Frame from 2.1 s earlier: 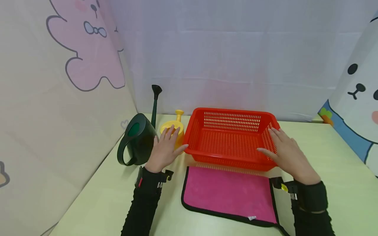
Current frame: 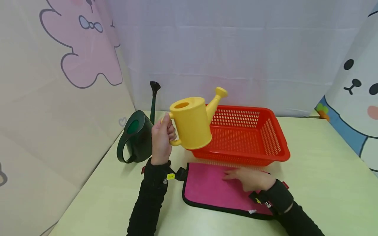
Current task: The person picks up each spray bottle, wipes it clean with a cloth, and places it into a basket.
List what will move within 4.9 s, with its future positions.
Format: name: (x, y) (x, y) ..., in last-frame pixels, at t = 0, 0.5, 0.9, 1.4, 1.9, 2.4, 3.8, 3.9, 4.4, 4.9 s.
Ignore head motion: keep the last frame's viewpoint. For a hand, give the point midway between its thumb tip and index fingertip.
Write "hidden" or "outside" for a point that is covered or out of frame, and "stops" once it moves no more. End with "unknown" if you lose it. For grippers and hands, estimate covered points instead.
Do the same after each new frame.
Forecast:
yellow watering can: (192, 123) (212, 131) (210, 132) (206, 129) (209, 132) (217, 130) (216, 117) stops
pink cloth with black trim: (224, 189) (228, 191) (227, 194) (229, 196) (237, 185) (242, 148) (231, 131) (231, 131) (232, 129) (232, 128)
left hand: (168, 120) (188, 125) (187, 125) (184, 124) (185, 124) (196, 125) (194, 123) (195, 123) (193, 122) (190, 122)
right hand: (231, 183) (224, 177) (225, 176) (234, 188) (240, 174) (249, 129) (229, 130) (228, 129) (215, 138) (219, 135)

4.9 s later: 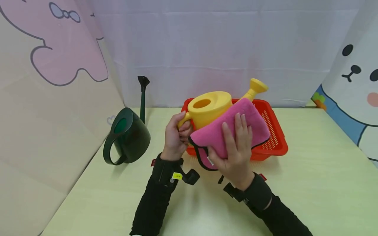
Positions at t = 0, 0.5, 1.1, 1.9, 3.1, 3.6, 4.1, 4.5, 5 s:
pink cloth with black trim: (229, 130) (229, 130) (223, 132) (226, 131) (220, 133) (230, 128) (226, 129) (219, 133) (223, 130)
right hand: (214, 136) (224, 127) (213, 136) (215, 140) (200, 145) (220, 133) (212, 139) (198, 146) (206, 142)

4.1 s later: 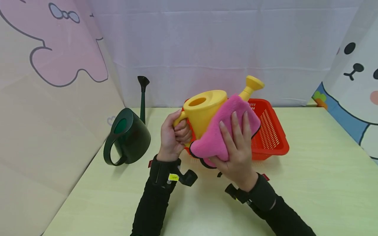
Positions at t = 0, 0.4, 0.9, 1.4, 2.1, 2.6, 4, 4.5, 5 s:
pink cloth with black trim: (226, 130) (219, 133) (223, 130) (230, 129) (223, 130) (222, 131) (222, 131) (224, 129) (233, 125)
right hand: (211, 139) (198, 147) (205, 142) (225, 128) (203, 143) (203, 143) (201, 144) (204, 142) (223, 128)

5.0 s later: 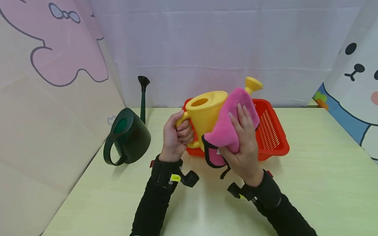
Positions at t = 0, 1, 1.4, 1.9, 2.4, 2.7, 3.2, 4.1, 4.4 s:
yellow watering can: (207, 115) (206, 105) (205, 110) (206, 113) (205, 108) (205, 106) (205, 109) (206, 112) (206, 108)
pink cloth with black trim: (232, 126) (222, 131) (228, 128) (230, 126) (224, 129) (221, 133) (226, 130) (230, 128) (224, 133)
right hand: (222, 129) (197, 146) (210, 137) (216, 132) (201, 144) (196, 147) (207, 144) (213, 136) (200, 147)

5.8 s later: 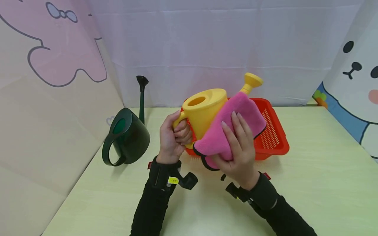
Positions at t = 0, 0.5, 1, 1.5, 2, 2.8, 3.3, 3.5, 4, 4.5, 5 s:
pink cloth with black trim: (232, 128) (222, 136) (231, 130) (234, 127) (227, 129) (231, 128) (232, 128) (227, 129) (221, 137) (231, 129) (232, 127)
right hand: (215, 137) (195, 151) (214, 142) (221, 134) (203, 143) (215, 137) (217, 135) (206, 142) (194, 150) (214, 140) (221, 130)

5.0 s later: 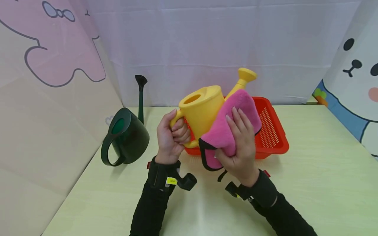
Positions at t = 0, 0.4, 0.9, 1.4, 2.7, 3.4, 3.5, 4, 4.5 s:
pink cloth with black trim: (232, 127) (228, 129) (222, 135) (233, 127) (220, 138) (232, 129) (232, 129) (223, 135) (230, 129)
right hand: (220, 130) (206, 141) (195, 150) (221, 134) (191, 152) (223, 129) (218, 131) (193, 149) (207, 141)

